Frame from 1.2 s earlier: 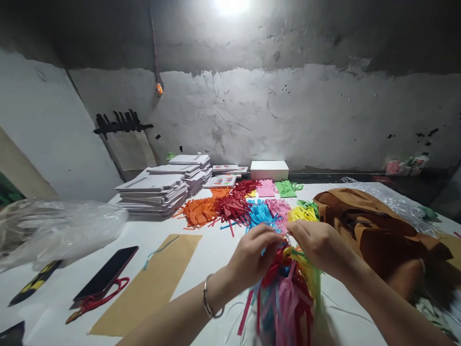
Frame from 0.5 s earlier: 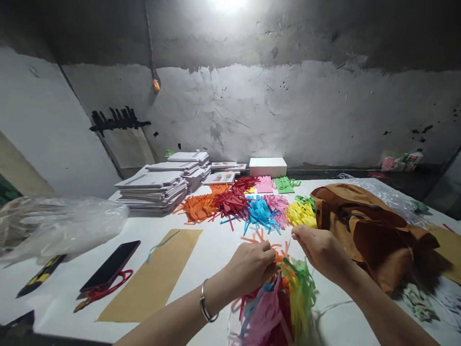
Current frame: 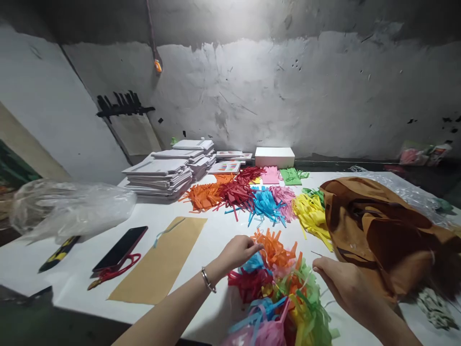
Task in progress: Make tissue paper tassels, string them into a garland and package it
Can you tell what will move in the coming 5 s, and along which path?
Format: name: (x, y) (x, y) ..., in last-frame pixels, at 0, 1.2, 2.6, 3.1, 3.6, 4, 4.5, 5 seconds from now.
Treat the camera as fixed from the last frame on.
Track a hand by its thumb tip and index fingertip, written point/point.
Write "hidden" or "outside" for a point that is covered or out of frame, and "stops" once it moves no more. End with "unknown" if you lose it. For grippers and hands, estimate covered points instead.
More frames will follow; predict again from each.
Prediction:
multicolored tissue tassel garland with white string: (274, 293) (278, 298) (212, 285) (217, 272) (238, 297) (263, 296) (268, 299) (276, 301)
left hand: (263, 244)/(251, 259) (276, 296)/(276, 304) (213, 231)/(211, 240) (237, 239)/(233, 250) (256, 261)/(259, 262) (274, 305)/(265, 234) (266, 309)/(265, 240) (288, 310)/(291, 272)
right hand: (319, 273)/(313, 274) (301, 264)/(303, 278) unknown

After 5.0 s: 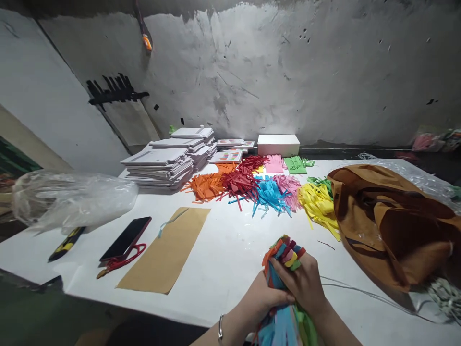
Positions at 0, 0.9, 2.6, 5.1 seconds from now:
multicolored tissue tassel garland with white string: (285, 293) (253, 273) (275, 304) (264, 290)
left hand: (298, 304)/(299, 264) (251, 282)/(261, 277) (258, 290)/(270, 287) (282, 278)/(280, 263)
right hand: (273, 263)/(269, 260) (283, 281)/(283, 291) (278, 273)/(276, 280) (284, 273)/(282, 251)

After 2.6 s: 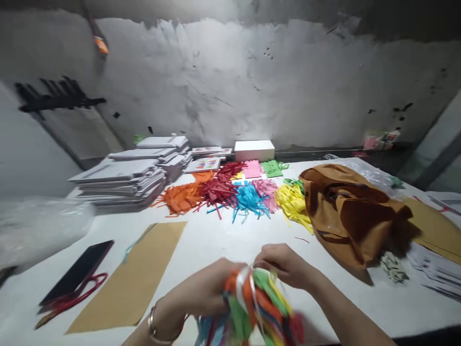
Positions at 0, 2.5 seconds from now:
multicolored tissue tassel garland with white string: (252, 308) (243, 297)
left hand: (235, 297)/(247, 292) (260, 281)/(259, 267)
right hand: (254, 276)/(253, 284) (260, 275)/(260, 255)

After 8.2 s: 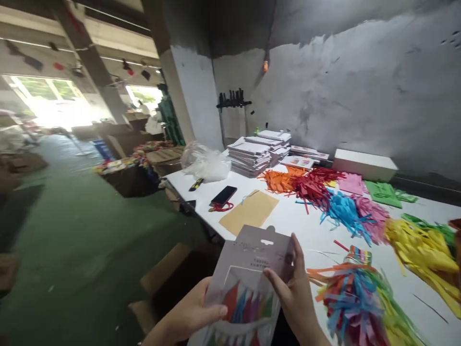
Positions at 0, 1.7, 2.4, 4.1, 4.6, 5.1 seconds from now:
white printed packaging envelope: (245, 293) (186, 302) (183, 310) (335, 316) (354, 337) (328, 320)
left hand: (225, 308)/(238, 289) (198, 296)/(181, 266) (184, 288)/(201, 275) (307, 320)/(307, 279) (316, 325)/(318, 301) (300, 296)/(297, 282)
right hand: (271, 269)/(294, 238) (199, 314)/(201, 306) (208, 276)/(200, 274) unknown

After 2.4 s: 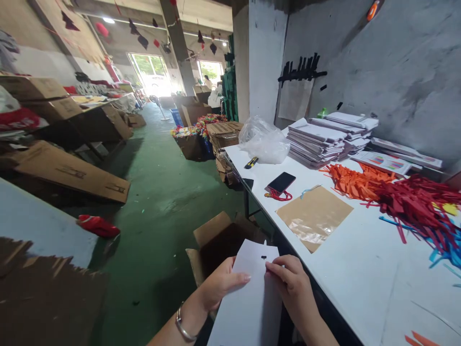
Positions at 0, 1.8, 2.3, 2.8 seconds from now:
white printed packaging envelope: (249, 298) outside outside outside
left hand: (254, 277)/(264, 265) outside outside outside

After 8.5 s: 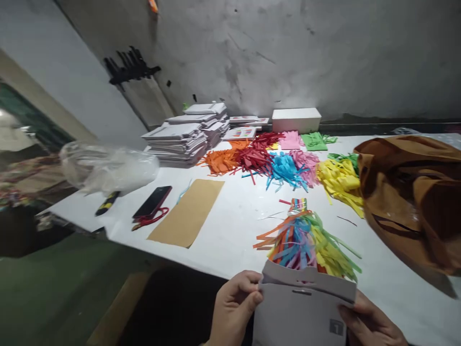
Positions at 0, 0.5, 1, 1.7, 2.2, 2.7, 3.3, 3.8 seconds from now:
white printed packaging envelope: (303, 312) (299, 306) (292, 310) (293, 320) (292, 327) (286, 334) (280, 333) (275, 329)
left hand: (261, 291)/(255, 297) (266, 300)/(259, 291) (256, 281)/(250, 288) (259, 285)/(278, 277) (267, 302)/(275, 297) (280, 291)/(284, 266) (293, 270)/(298, 261) (298, 267)/(300, 266)

